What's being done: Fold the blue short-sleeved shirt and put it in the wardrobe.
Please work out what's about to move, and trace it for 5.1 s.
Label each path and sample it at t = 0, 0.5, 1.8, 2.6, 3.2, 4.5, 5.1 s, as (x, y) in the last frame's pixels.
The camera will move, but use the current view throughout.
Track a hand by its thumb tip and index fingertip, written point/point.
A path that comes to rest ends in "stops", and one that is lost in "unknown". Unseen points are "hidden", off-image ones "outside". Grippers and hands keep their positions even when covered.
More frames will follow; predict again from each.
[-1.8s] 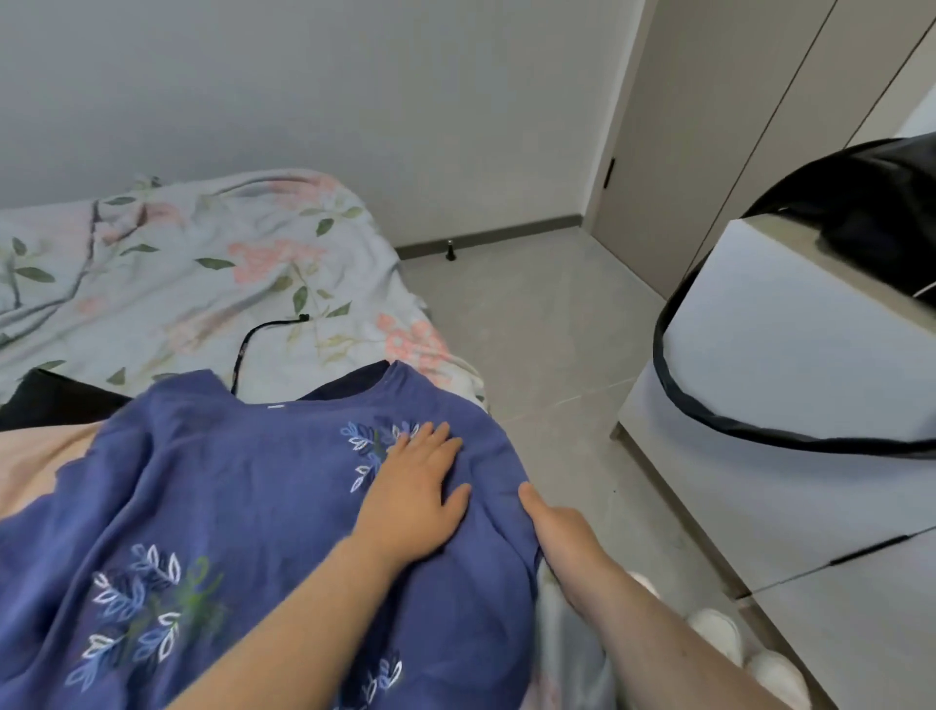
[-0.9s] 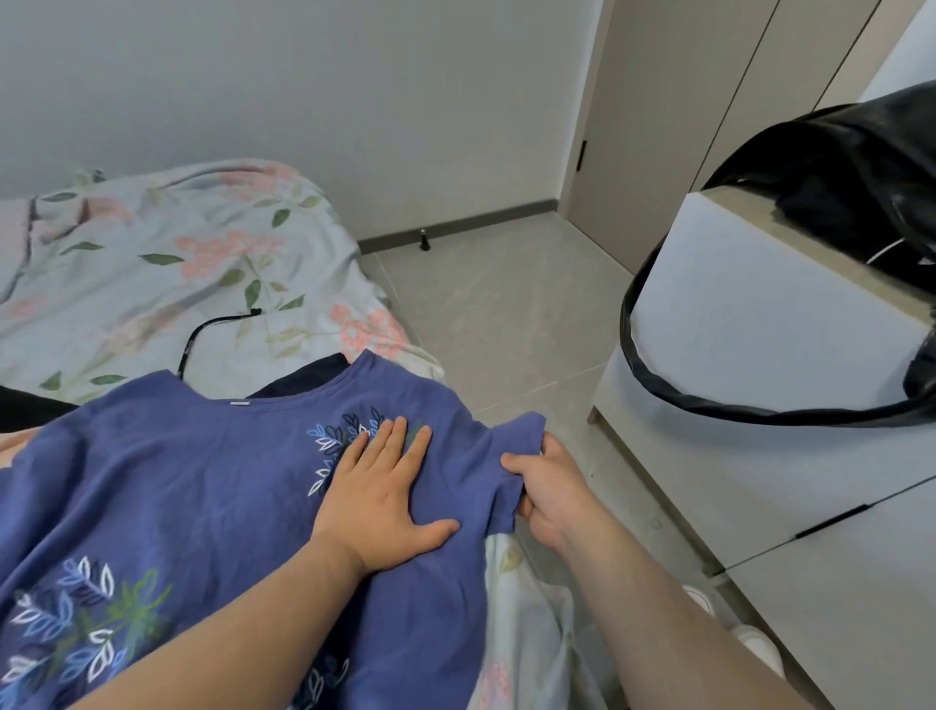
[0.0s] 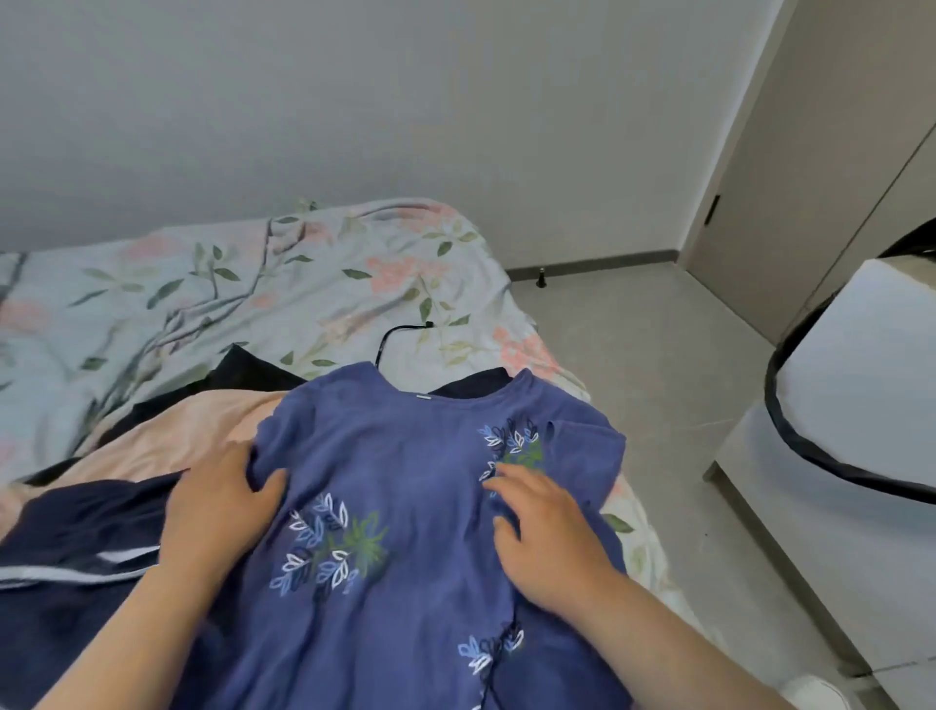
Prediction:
blue embroidered short-sleeved shirt: (417, 564) (413, 564) (389, 581) (408, 660) outside outside outside
left hand: (275, 473)/(258, 482) (252, 470)/(245, 482) (198, 455)/(185, 458) outside outside outside outside
right hand: (499, 515)/(481, 476) (342, 553)/(361, 501) (362, 515)/(377, 465) outside outside outside outside

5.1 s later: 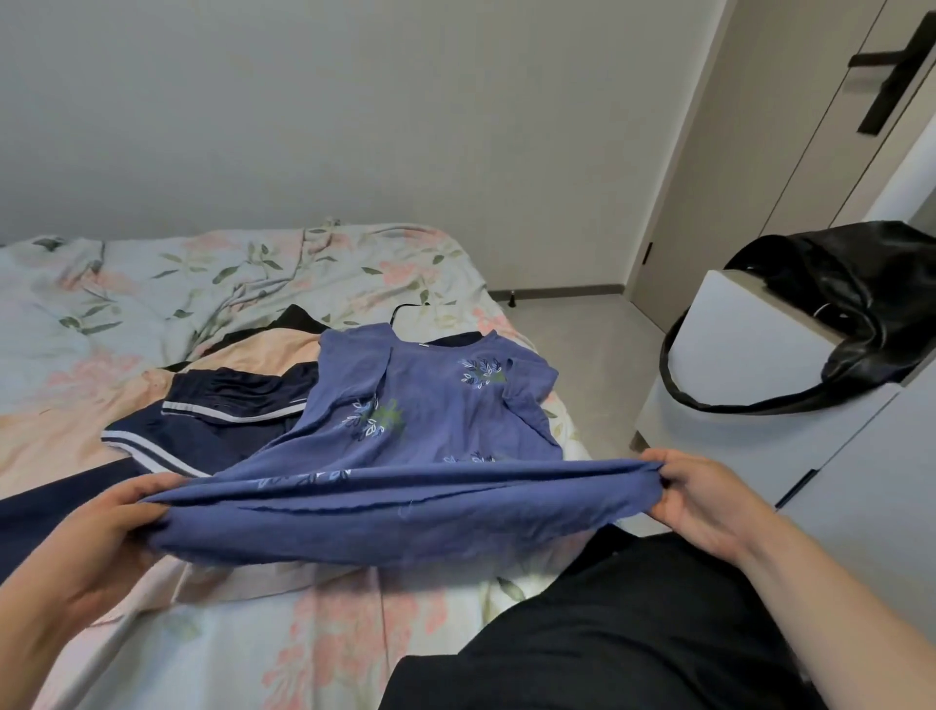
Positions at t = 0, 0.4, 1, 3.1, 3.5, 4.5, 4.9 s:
blue embroidered short-sleeved shirt: (409, 468) (423, 480) (421, 431) (422, 501) (413, 474) (410, 480) (418, 448)
left hand: (165, 515)/(183, 490) (161, 521)/(195, 523) (164, 443)/(185, 442) (209, 405)/(225, 414) (251, 393)/(247, 409) (323, 585)/(336, 550) (256, 527)/(276, 531)
right hand: (653, 480)/(633, 461) (653, 486)/(637, 478) (656, 447)/(643, 434) (673, 421)/(666, 432) (591, 378)/(584, 390) (559, 544)/(557, 529) (616, 475)/(607, 477)

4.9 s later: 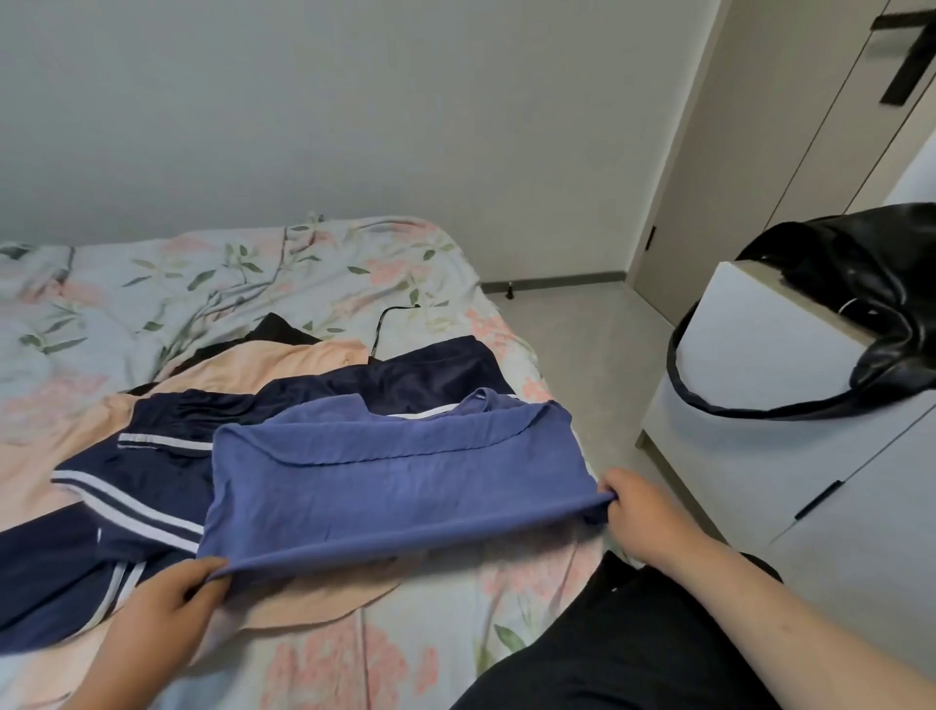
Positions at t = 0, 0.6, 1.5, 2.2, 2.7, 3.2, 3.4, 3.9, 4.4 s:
blue embroidered short-sleeved shirt: (402, 483) (394, 461) (409, 494) (384, 494) (320, 504) (306, 521) (308, 514) (315, 497) (397, 440)
left hand: (221, 581)/(241, 588) (135, 308)/(148, 321) (383, 403)/(385, 398) (524, 423)/(516, 419) (289, 414)/(291, 406) (265, 417)/(256, 415) (276, 402)/(266, 408) (286, 412)/(289, 395) (329, 385)/(355, 366)
right hand: (624, 505)/(614, 508) (682, 313)/(678, 317) (572, 447)/(590, 440) (543, 511)/(516, 477) (308, 513)/(290, 489) (342, 461)/(337, 468) (389, 435)/(387, 434) (400, 399)/(390, 393) (513, 374)/(500, 361)

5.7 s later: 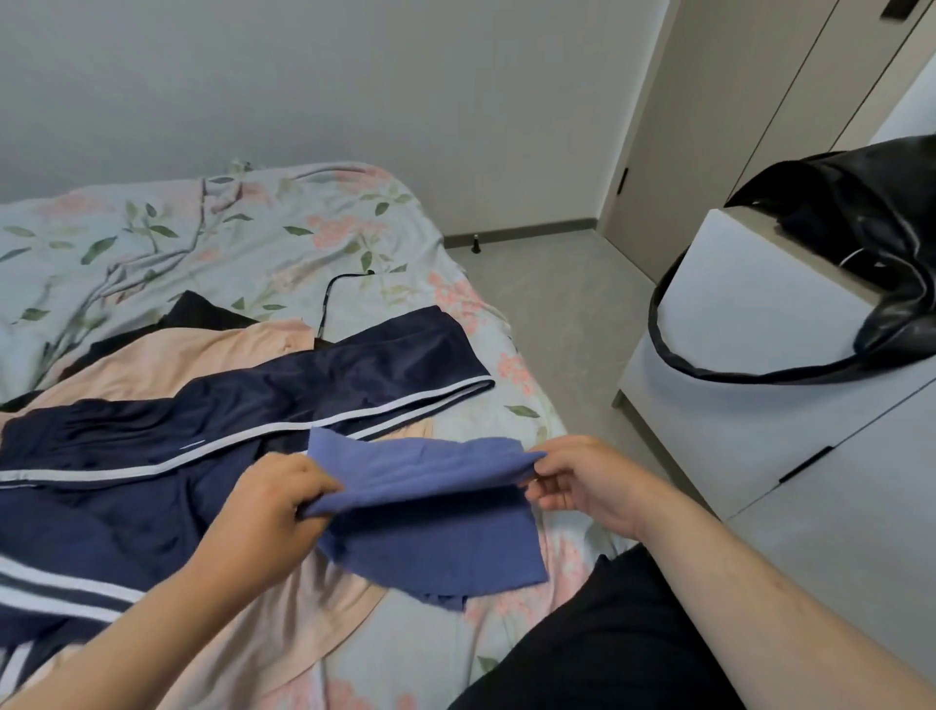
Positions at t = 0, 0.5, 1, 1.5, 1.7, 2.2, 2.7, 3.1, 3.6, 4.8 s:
blue embroidered short-sleeved shirt: (431, 505) (418, 528) (425, 531) (604, 503) (816, 550) outside outside outside hidden hidden
left hand: (322, 506)/(333, 512) (323, 537)/(314, 516) (369, 510)/(363, 512) (526, 466)/(521, 417) (721, 499)/(718, 441) outside outside outside unknown
right hand: (539, 474)/(516, 472) (536, 524)/(539, 525) (493, 519)/(495, 504) (728, 517)/(727, 460) outside outside unknown

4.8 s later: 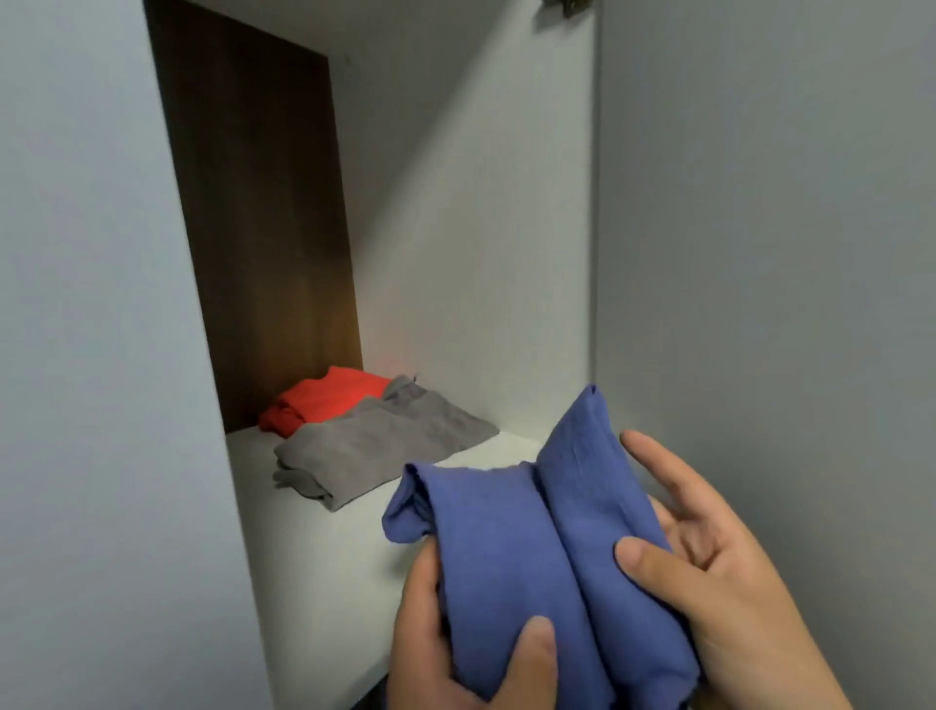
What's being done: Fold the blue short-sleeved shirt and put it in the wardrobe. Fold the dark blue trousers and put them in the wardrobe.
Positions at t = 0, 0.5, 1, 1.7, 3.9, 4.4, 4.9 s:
blue embroidered short-sleeved shirt: (541, 571) (445, 496) (422, 495) (437, 486) hidden hidden hidden
left hand: (541, 603)/(479, 517) (461, 504)/(365, 463) (488, 530)/(440, 484) (487, 533)/(440, 475) outside unknown
right hand: (606, 553)/(617, 446) (532, 437)/(518, 422) (492, 467)/(491, 454) (539, 460)/(522, 452) outside outside unknown

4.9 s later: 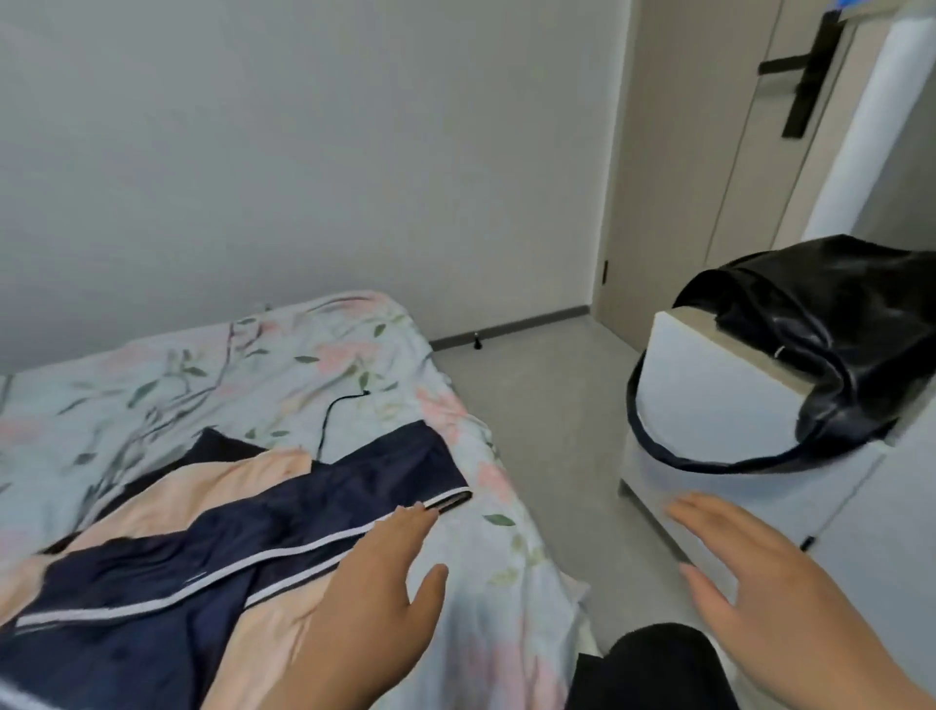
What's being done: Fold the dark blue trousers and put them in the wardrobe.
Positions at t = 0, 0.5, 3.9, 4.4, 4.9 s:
dark blue trousers with white stripes: (175, 586) (175, 586) (280, 668) (328, 639) (318, 554)
left hand: (445, 560)/(438, 496) (169, 626)/(156, 578) outside/(255, 626) (233, 693)/(253, 703) (131, 480)/(155, 498)
right hand: (672, 570)/(647, 502) (361, 551)/(343, 509) (288, 579)/(288, 568) (360, 469)/(358, 483) (414, 367)/(398, 378)

